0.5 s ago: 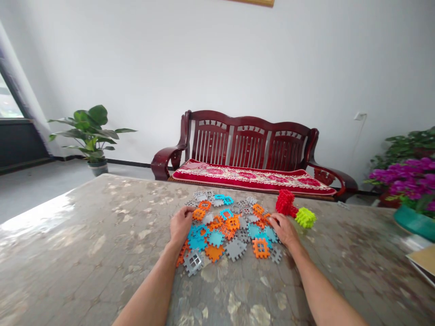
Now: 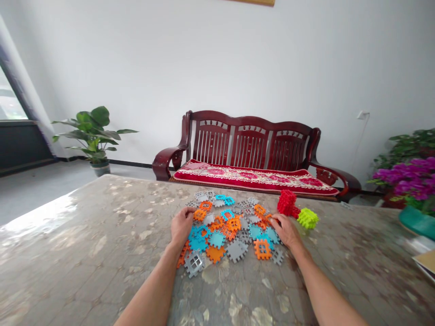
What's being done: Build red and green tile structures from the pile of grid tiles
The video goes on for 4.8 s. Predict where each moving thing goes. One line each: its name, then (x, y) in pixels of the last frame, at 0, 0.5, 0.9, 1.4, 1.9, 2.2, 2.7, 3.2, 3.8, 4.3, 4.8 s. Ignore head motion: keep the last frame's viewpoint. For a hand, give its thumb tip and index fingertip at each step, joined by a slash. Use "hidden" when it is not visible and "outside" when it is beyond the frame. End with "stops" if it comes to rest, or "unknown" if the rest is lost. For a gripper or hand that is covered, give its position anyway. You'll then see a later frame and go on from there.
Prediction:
left hand: (190, 215)/(195, 212) (189, 214)/(195, 211) (189, 214)/(195, 212) (213, 226)/(207, 211) (217, 244)/(210, 222) (214, 235)/(210, 218) (207, 200)/(206, 195) (211, 195)/(210, 198) (229, 198)/(227, 194) (245, 195)/(242, 197) (262, 215)/(260, 209)
right hand: (271, 219)/(269, 219) (271, 220)/(269, 219) (272, 220)/(268, 219) (273, 219)/(268, 219) (272, 220)/(267, 217) (269, 222)/(265, 217) (262, 225)/(257, 217) (260, 225)/(256, 224) (269, 215)/(262, 217) (272, 212)/(265, 217) (275, 211)/(267, 214)

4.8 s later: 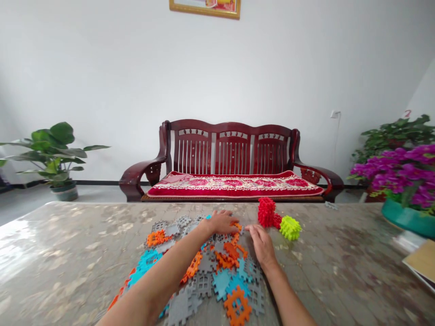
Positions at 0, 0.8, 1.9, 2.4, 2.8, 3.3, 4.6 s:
orange window grid tile: hidden (221, 266) (221, 266) (221, 262) (216, 257) (253, 234) (269, 236)
pile of gray, orange and blue grid tiles: (201, 263) (194, 272) stops
left hand: (239, 231)/(240, 223) (148, 235)/(151, 228) (154, 239)/(159, 231) (155, 242)/(161, 235) stops
right hand: (252, 225)/(245, 230) (248, 228)/(244, 229) (241, 238)/(240, 235) (217, 272)/(223, 268) (218, 260)/(220, 264) (259, 226)/(258, 231) (268, 239)/(273, 231)

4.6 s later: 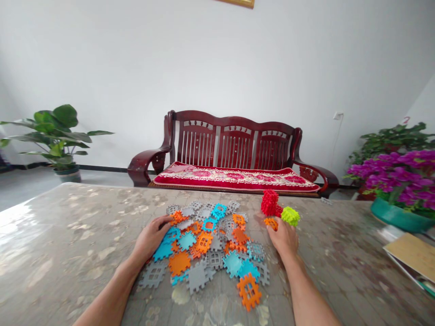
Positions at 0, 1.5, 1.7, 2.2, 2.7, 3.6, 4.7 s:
orange window grid tile: (239, 219) (250, 219) (262, 226) (260, 229) (261, 230) (264, 232) (273, 221)
right hand: (269, 226)/(274, 219) (248, 224)/(249, 209) (262, 231)/(259, 214) (258, 232)/(262, 222) (261, 234)/(263, 221) (270, 237)/(267, 226) (274, 225)/(280, 216)

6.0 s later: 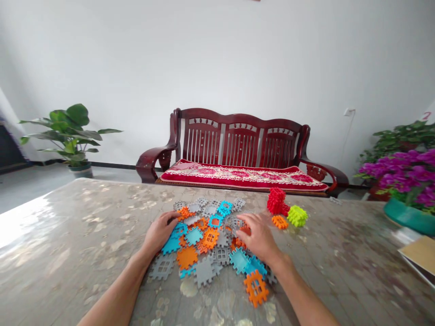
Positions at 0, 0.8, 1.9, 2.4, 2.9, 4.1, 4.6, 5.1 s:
orange window grid tile: (211, 238) (218, 224) (268, 217) (281, 218) (280, 219) (280, 220) (280, 220) (276, 221)
right hand: (241, 230)/(237, 218) (225, 227)/(219, 223) (267, 222)/(268, 213) (281, 221)/(288, 213) (280, 223)/(286, 213) (280, 224)/(286, 216) (280, 223)/(286, 213) (269, 223)/(267, 214)

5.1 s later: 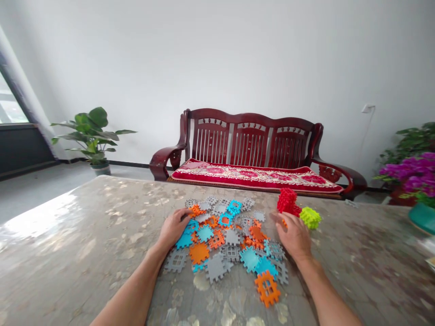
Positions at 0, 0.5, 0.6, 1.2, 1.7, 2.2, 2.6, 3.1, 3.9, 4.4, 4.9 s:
orange open-frame tile: (212, 222) (212, 222) (212, 222) (210, 222) (225, 216) (271, 225) (272, 226) (281, 220) (291, 219) stops
right hand: (280, 223)/(277, 214) (246, 225)/(240, 220) (240, 225)/(234, 221) (215, 225)/(212, 226) (235, 220)/(230, 221) (279, 231)/(273, 230) (270, 228)/(274, 221) (282, 223)/(287, 211) (289, 221)/(300, 213) (290, 224)/(298, 213) (290, 222)/(294, 211)

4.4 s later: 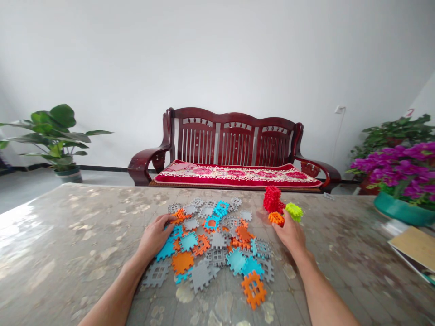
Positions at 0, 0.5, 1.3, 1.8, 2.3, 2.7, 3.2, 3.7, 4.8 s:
orange open-frame tile: (180, 215) (180, 215) (180, 215) (180, 215) (179, 217) (178, 212) (218, 225) (221, 225) (276, 215)
left hand: (173, 223)/(176, 221) (172, 224)/(175, 222) (171, 227)/(175, 220) (177, 224)/(173, 218) (172, 226)/(173, 222) (177, 218)/(174, 215) (217, 233)/(210, 229) (223, 234)/(213, 234) (152, 221)/(155, 217)
right hand: (276, 221)/(283, 210) (275, 219)/(279, 208) (270, 221)/(265, 213) (267, 222)/(262, 215) (267, 223)/(261, 219) (265, 223)/(259, 218) (226, 241)/(223, 218) (220, 238)/(221, 228) (277, 220)/(280, 209)

